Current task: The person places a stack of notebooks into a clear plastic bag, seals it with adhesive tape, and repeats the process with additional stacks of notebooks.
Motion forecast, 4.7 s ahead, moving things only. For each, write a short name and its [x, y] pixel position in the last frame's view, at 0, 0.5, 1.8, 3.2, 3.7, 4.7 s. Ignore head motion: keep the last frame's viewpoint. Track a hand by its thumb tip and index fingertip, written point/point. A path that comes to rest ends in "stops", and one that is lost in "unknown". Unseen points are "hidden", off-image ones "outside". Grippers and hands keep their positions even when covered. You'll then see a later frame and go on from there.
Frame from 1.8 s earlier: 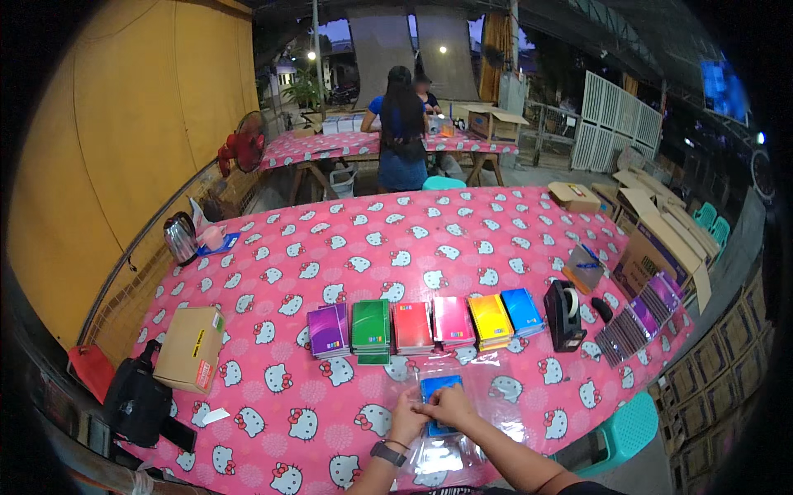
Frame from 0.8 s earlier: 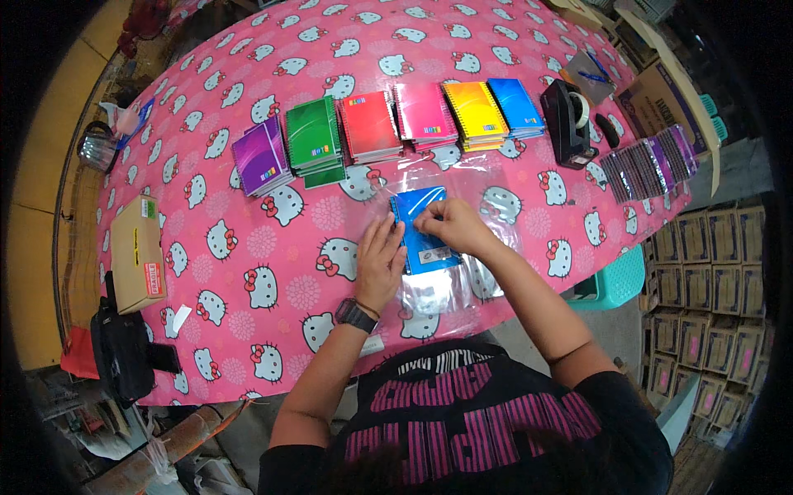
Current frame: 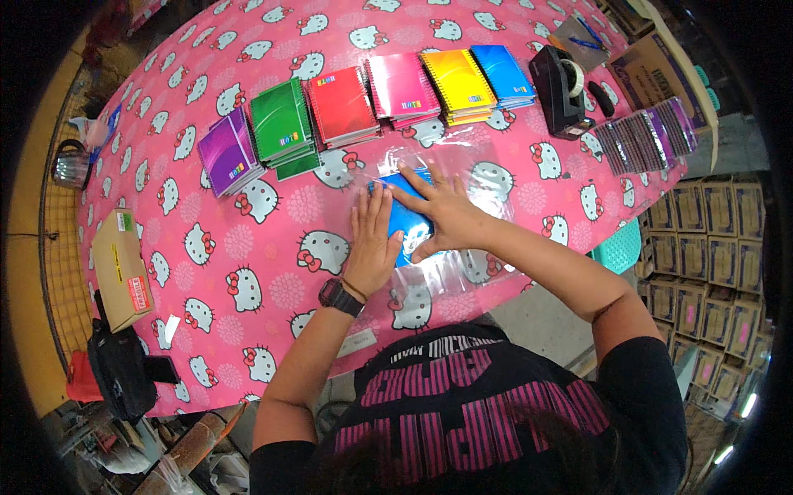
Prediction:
left hand: [401, 233]/[386, 189] [413, 231]/[403, 188] [407, 239]/[398, 193] [418, 227]/[398, 175] [379, 239]/[366, 205] [400, 254]/[372, 210]
right hand: [419, 260]/[392, 190] [413, 258]/[397, 170] [567, 91]/[568, 95] [449, 217]/[464, 197] [460, 234]/[444, 194] [460, 210]/[456, 203]

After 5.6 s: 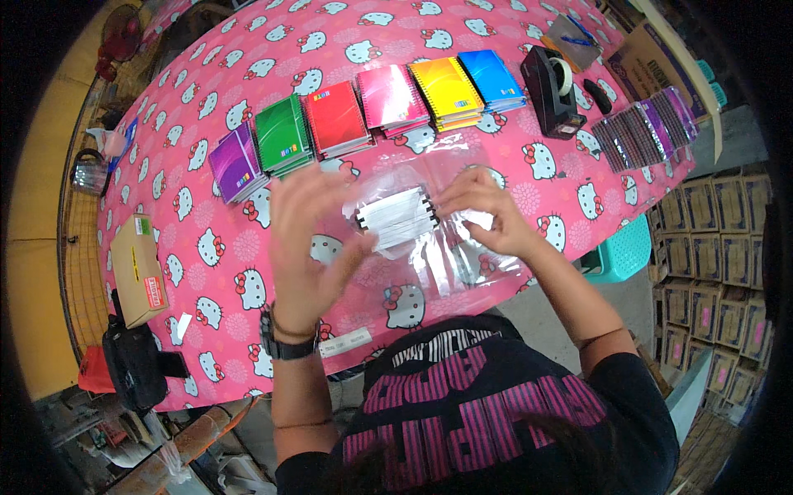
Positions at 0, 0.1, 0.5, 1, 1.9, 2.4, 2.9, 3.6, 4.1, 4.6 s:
left hand: [382, 234]/[364, 191] [391, 181]/[378, 142] [377, 178]/[380, 152] [359, 260]/[361, 231] [359, 274]/[357, 231] [384, 267]/[402, 224] [374, 270]/[389, 228] [377, 272]/[404, 231] [380, 269]/[405, 227] [398, 244]/[370, 199]
right hand: [475, 228]/[445, 215] [468, 230]/[437, 218] [462, 231]/[426, 217] [457, 240]/[404, 225] [452, 260]/[399, 243] [400, 177]/[389, 173] [569, 104]/[568, 113] [443, 166]/[451, 171] [430, 200]/[443, 177] [422, 178]/[416, 162]

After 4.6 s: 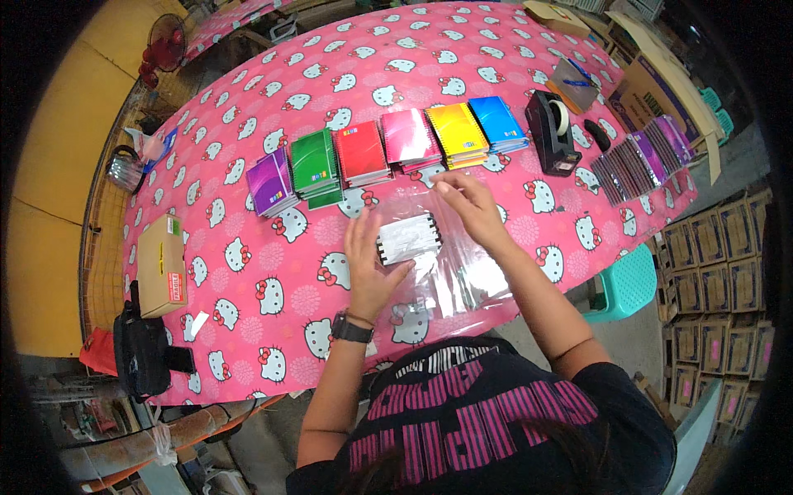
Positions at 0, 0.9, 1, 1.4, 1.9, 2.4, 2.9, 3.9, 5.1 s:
blue-topped notebook stack in clear plastic bag: [408, 239] [403, 240] [404, 242] [400, 245] [399, 242] [403, 244] [406, 239] [427, 253] [425, 255]
left hand: [407, 263]/[385, 221] [397, 244]/[365, 221] [408, 255]/[380, 230] [428, 273]/[409, 237] [428, 273]/[405, 232] [431, 274]/[410, 233] [430, 272]/[397, 234] [432, 272]/[412, 238] [366, 282]/[363, 264]
right hand: [430, 204]/[425, 191] [401, 237]/[407, 223] [398, 229]/[401, 222] [546, 164]/[545, 156] [563, 141]/[568, 150] [448, 191]/[451, 191] [412, 222]/[430, 219] [443, 270]/[433, 228] [482, 268]/[447, 253]

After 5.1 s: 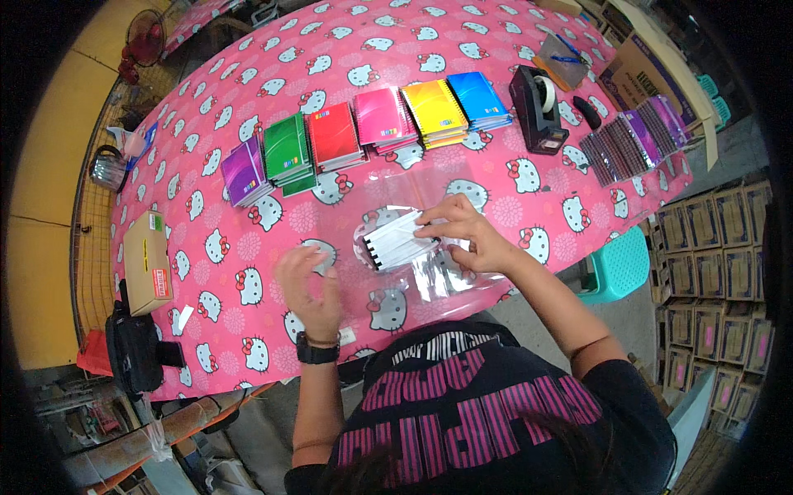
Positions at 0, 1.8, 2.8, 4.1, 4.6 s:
left hand: [337, 271]/[332, 253] [385, 276]/[413, 244] [389, 241]/[377, 222] [408, 267]/[404, 238] [394, 236]/[369, 207]
right hand: [460, 253]/[422, 238] [559, 155]/[565, 161] [440, 220]/[437, 202] [432, 266]/[409, 234] [404, 237]/[411, 223]

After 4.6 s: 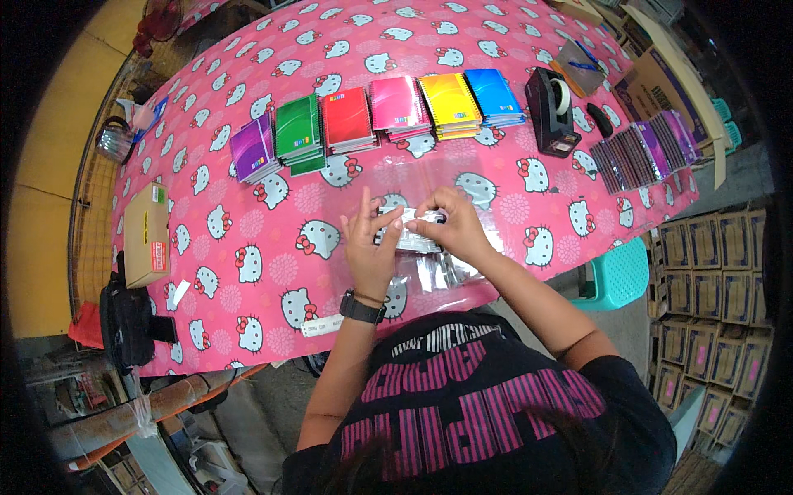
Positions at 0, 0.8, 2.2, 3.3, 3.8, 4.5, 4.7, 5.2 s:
blue-topped notebook stack in clear plastic bag: [411, 231] [396, 232] [614, 165] stops
purple spiral notebook: [253, 147] [253, 147] [253, 147] [253, 147] [253, 147] [241, 247] [271, 241] [307, 229]
green spiral notebook: [299, 126] [299, 126] [299, 126] [299, 126] [299, 126] [299, 126] [299, 122] [288, 173]
left hand: [400, 222]/[378, 191] [430, 268]/[422, 224] [405, 257]/[350, 206] [392, 259]/[374, 227] [402, 271]/[386, 238] [250, 247]/[226, 238] [279, 244]/[272, 235] [292, 230]/[299, 218]
right hand: [411, 224]/[419, 210] [569, 127]/[574, 131] [447, 218]/[460, 216] [518, 181]/[516, 154] [416, 209]/[410, 190] [253, 241]/[250, 232] [281, 155]/[277, 125] [311, 169]/[293, 142]

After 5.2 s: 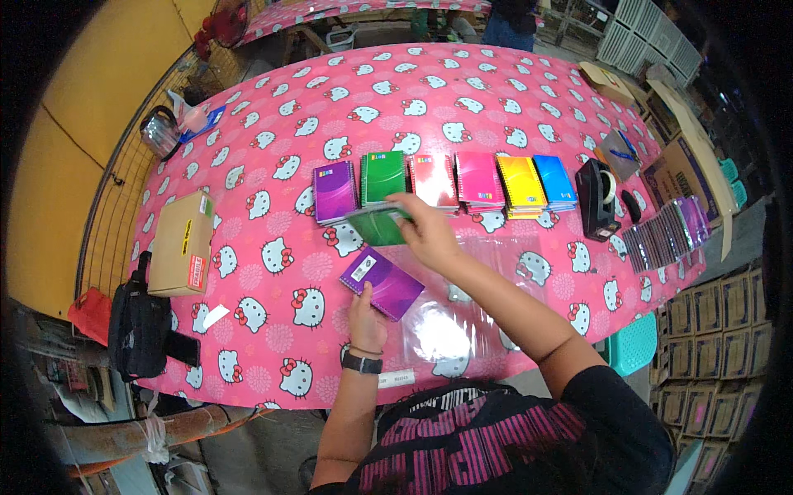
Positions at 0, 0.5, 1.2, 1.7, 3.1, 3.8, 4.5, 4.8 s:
purple spiral notebook: [382, 283] [405, 300] [414, 300] [417, 308] [402, 285] [400, 281] stops
green spiral notebook: [379, 225] [428, 292] [437, 295] [441, 306] hidden hidden hidden hidden
green spiral notebook: [383, 177] [383, 177] [384, 177] [433, 257] [417, 310] [417, 307] [415, 308] [412, 327]
red spiral notebook: hidden hidden [431, 181] [431, 181] [431, 181] [429, 183] [429, 185] [435, 301]
left hand: [365, 281]/[370, 270] [419, 295]/[415, 286] [424, 293]/[423, 286] [386, 275]/[420, 284] [427, 295]/[420, 284] [426, 294]/[418, 284] [424, 291]/[417, 284] [420, 287]/[416, 282]
right hand: [405, 227]/[393, 197] [419, 227]/[416, 214] [380, 204]/[373, 181] [465, 247]/[473, 241] [447, 212]/[443, 188] [437, 211]/[431, 197] [452, 187]/[451, 175] [459, 309]/[465, 299]

